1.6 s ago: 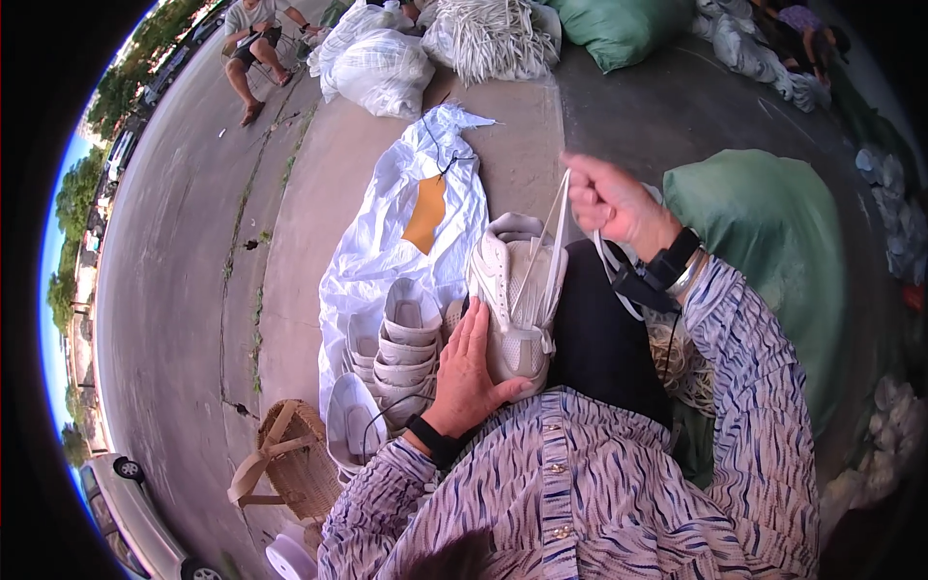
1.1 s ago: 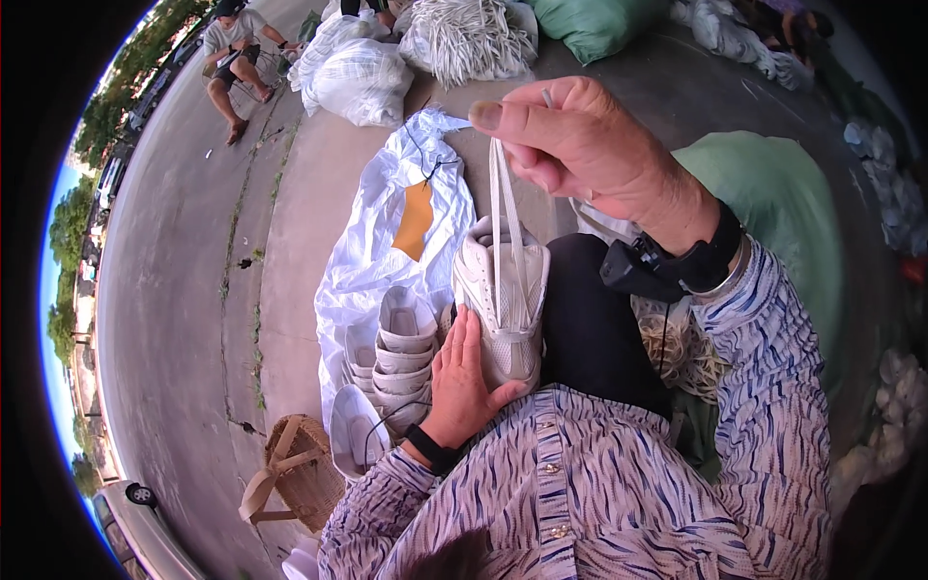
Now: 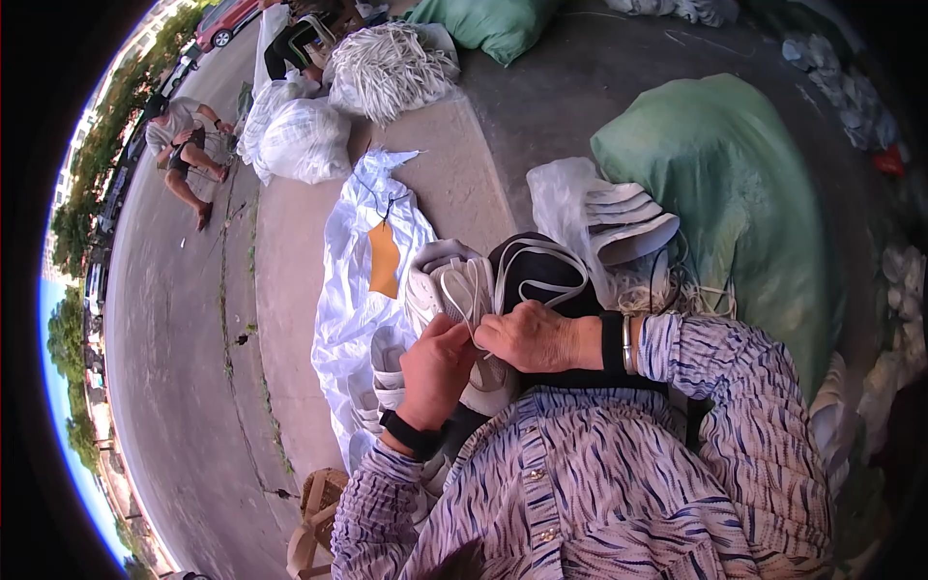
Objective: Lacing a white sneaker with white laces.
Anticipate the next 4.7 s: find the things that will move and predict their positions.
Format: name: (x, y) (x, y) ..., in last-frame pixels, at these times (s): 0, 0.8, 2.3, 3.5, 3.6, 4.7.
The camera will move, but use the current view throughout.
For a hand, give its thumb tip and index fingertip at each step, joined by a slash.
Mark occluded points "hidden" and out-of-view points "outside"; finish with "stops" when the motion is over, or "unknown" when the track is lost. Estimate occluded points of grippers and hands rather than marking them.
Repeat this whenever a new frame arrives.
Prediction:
white sneaker: (461, 312) (462, 318) (471, 329) stops
white shoelace: (486, 297) (475, 307) (444, 314) (474, 340) stops
left hand: (474, 344)/(470, 340) (480, 348)/(476, 342) (484, 340)/(487, 320) (347, 325)/(364, 331) (414, 304)/(425, 310) (443, 348)/(449, 351)
right hand: (495, 342)/(494, 337) (505, 342)/(503, 328) (419, 274)/(436, 239) (543, 272)/(532, 278) (507, 280)/(491, 272) (511, 327)/(518, 332)

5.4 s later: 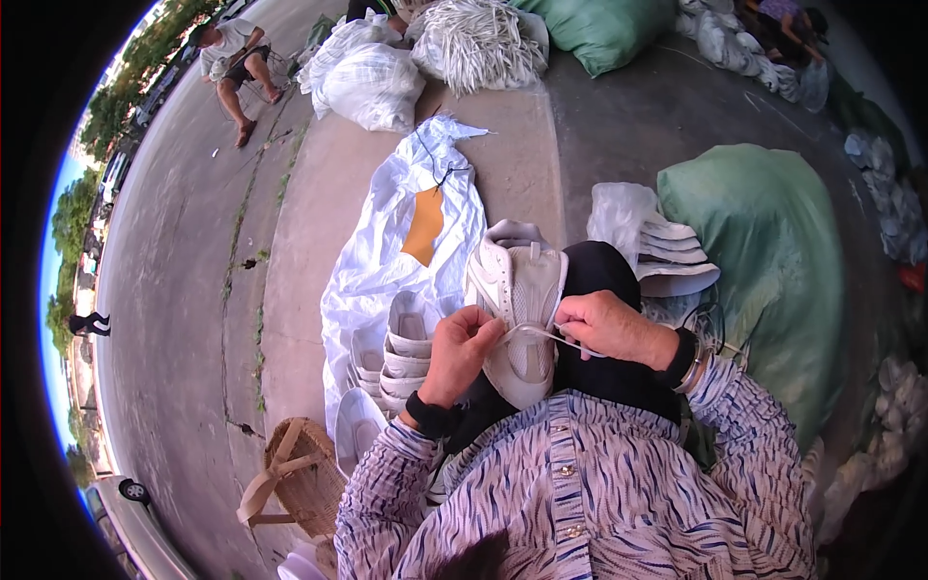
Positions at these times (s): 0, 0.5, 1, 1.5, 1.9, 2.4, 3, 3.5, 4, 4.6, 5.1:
white shoelace: (525, 331) (536, 330) (571, 320) (583, 320) (568, 317) (559, 327) (530, 314) (538, 321) (530, 321) stops
left hand: (501, 324)/(498, 337) (505, 313)/(518, 302) (565, 296)/(559, 281) (569, 262)/(563, 263) (560, 244)/(556, 249) (545, 261)/(544, 260) (357, 231)/(380, 233) (513, 342)/(511, 326) (506, 330)/(496, 320) (482, 324)/(470, 321) (468, 298)/(455, 297)
right hand: (565, 328)/(564, 332) (553, 323)/(546, 314) (559, 305)/(542, 293) (562, 291)/(557, 284) (607, 199)/(618, 216) (548, 266)/(544, 278) (761, 201)/(749, 209) (607, 274)/(603, 287) (595, 256)/(595, 260) (577, 332)/(567, 335) (612, 335)/(607, 329)

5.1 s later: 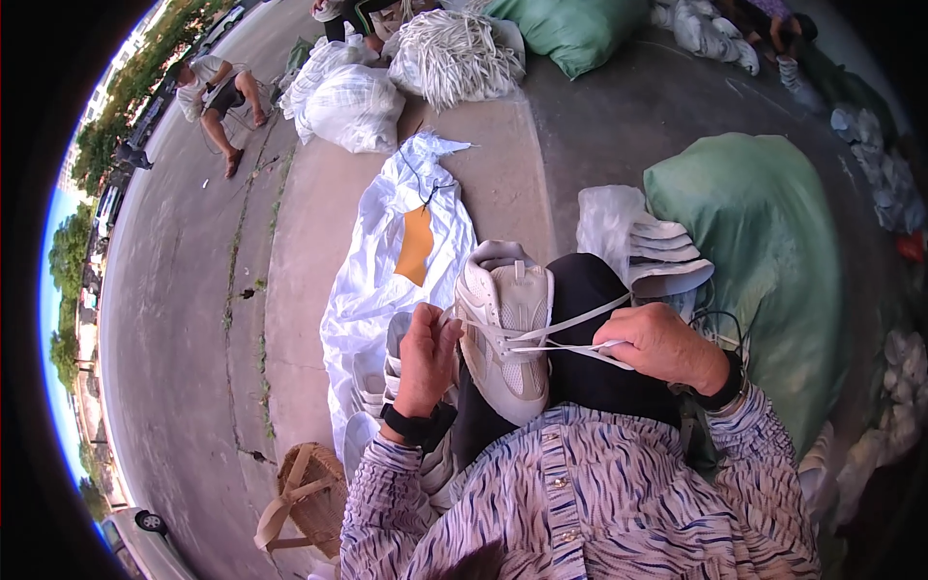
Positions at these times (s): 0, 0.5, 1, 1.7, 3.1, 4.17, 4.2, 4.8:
white shoelace: (518, 342) (502, 337) (505, 338) (512, 339) (508, 346) (538, 345) (538, 342) (519, 336)
left hand: (458, 323)/(445, 322) (249, 300)/(253, 306) (208, 321)/(215, 328) (358, 334)/(371, 341) (478, 337)/(475, 353) (513, 319)/(512, 310) (515, 316)/(515, 308) (510, 292)/(516, 291)
right hand: (604, 349)/(599, 344) (551, 349)/(544, 350) (578, 283)/(569, 279) (658, 299)/(649, 291) (552, 332)/(552, 331) (547, 324)/(552, 320) (548, 323)/(552, 320) (513, 321)/(511, 319)

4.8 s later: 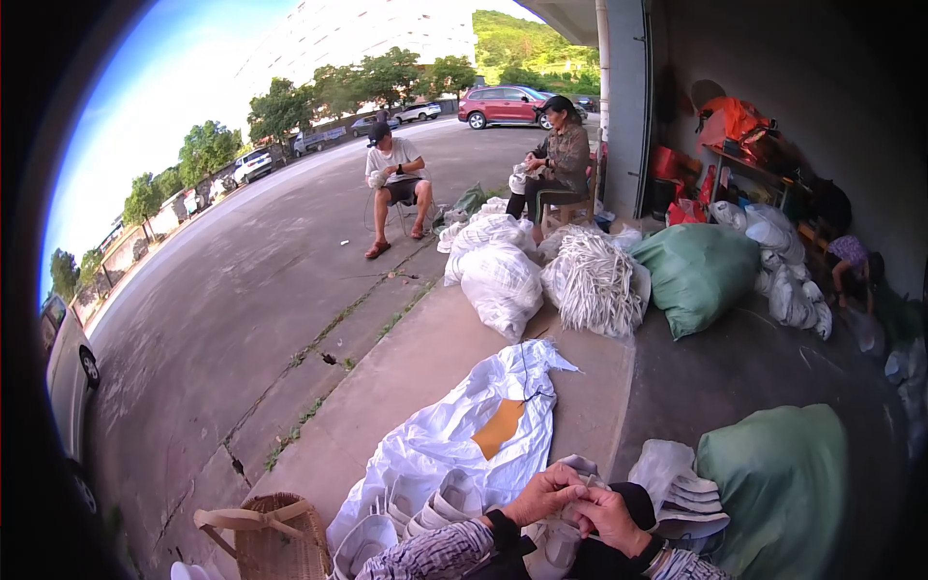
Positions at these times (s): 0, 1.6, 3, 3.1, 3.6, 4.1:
left hand: (579, 490)/(582, 492) (534, 515)/(538, 510) (467, 424)/(472, 424) (459, 429)/(464, 427) (509, 480)/(512, 487) (548, 514)/(540, 522)
right hand: (570, 511)/(568, 510) (612, 513)/(608, 518) (605, 530)/(607, 525) (619, 532)/(618, 532) (652, 505)/(646, 503) (597, 521)/(602, 522)

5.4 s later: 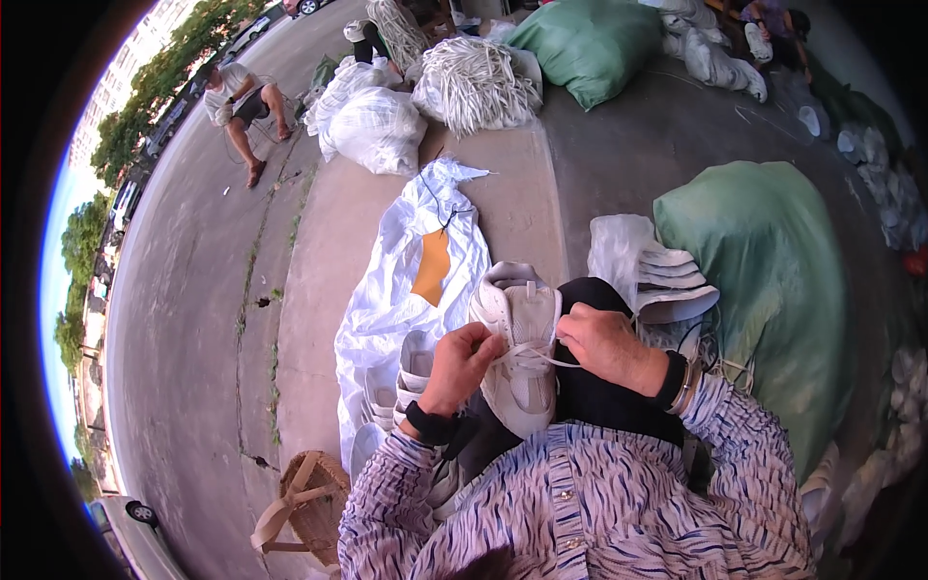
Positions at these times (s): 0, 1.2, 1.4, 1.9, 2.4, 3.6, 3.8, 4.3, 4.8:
white shoelace: (523, 355) (522, 361) (521, 355) (539, 350) (546, 344) (570, 344) (572, 345) (524, 356) (534, 350)
left hand: (502, 343)/(498, 351) (523, 338)/(517, 337) (524, 317)/(522, 316) (507, 332)/(511, 330) (516, 335)/(522, 325) (537, 333)/(538, 325) (546, 331)/(542, 323) (609, 422)/(614, 412) (512, 327)/(513, 319)
right hand: (569, 336)/(567, 334) (555, 333)/(548, 320) (550, 333)/(547, 325) (568, 293)/(560, 295) (571, 296)/(555, 298) (560, 301)/(557, 301) (560, 307)/(557, 308) (554, 311)/(555, 312) (550, 328)/(555, 324)

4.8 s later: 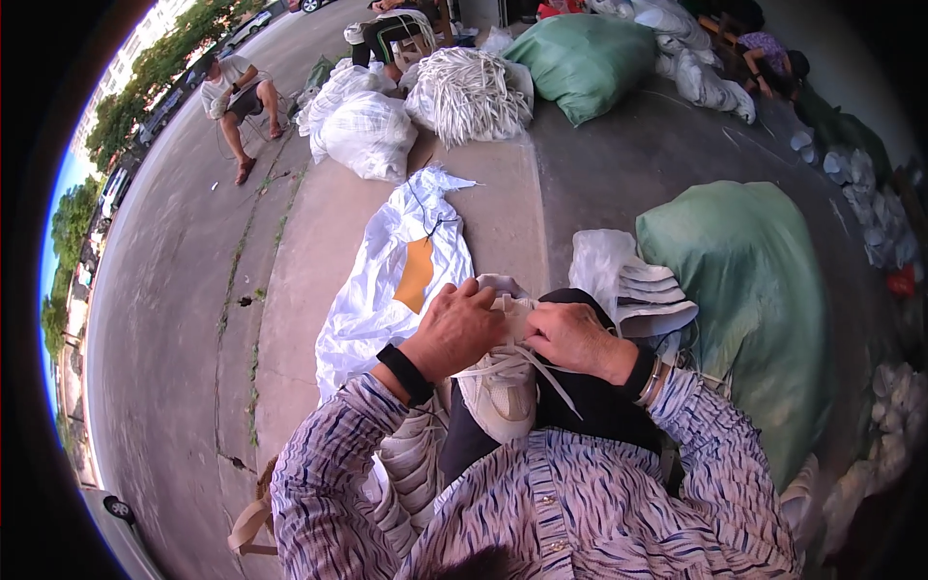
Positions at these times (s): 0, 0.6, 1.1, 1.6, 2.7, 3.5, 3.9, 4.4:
white shoelace: (515, 358) (518, 361) (528, 361) (534, 361) (512, 363) (501, 360) (497, 354) (509, 354)
left hand: (495, 335)/(495, 328) (496, 342)/(494, 338) (515, 340)/(510, 322) (516, 336)/(514, 324) (479, 343)/(481, 326) (476, 338)/(479, 326) (440, 323)/(435, 316) (466, 386)/(487, 390)
right hand: (531, 338)/(536, 333) (523, 339)/(524, 336) (528, 335)/(532, 334) (525, 337)/(528, 335) (527, 331)/(532, 326) (526, 357)/(536, 351) (538, 363)/(550, 358) (573, 289)/(573, 327)

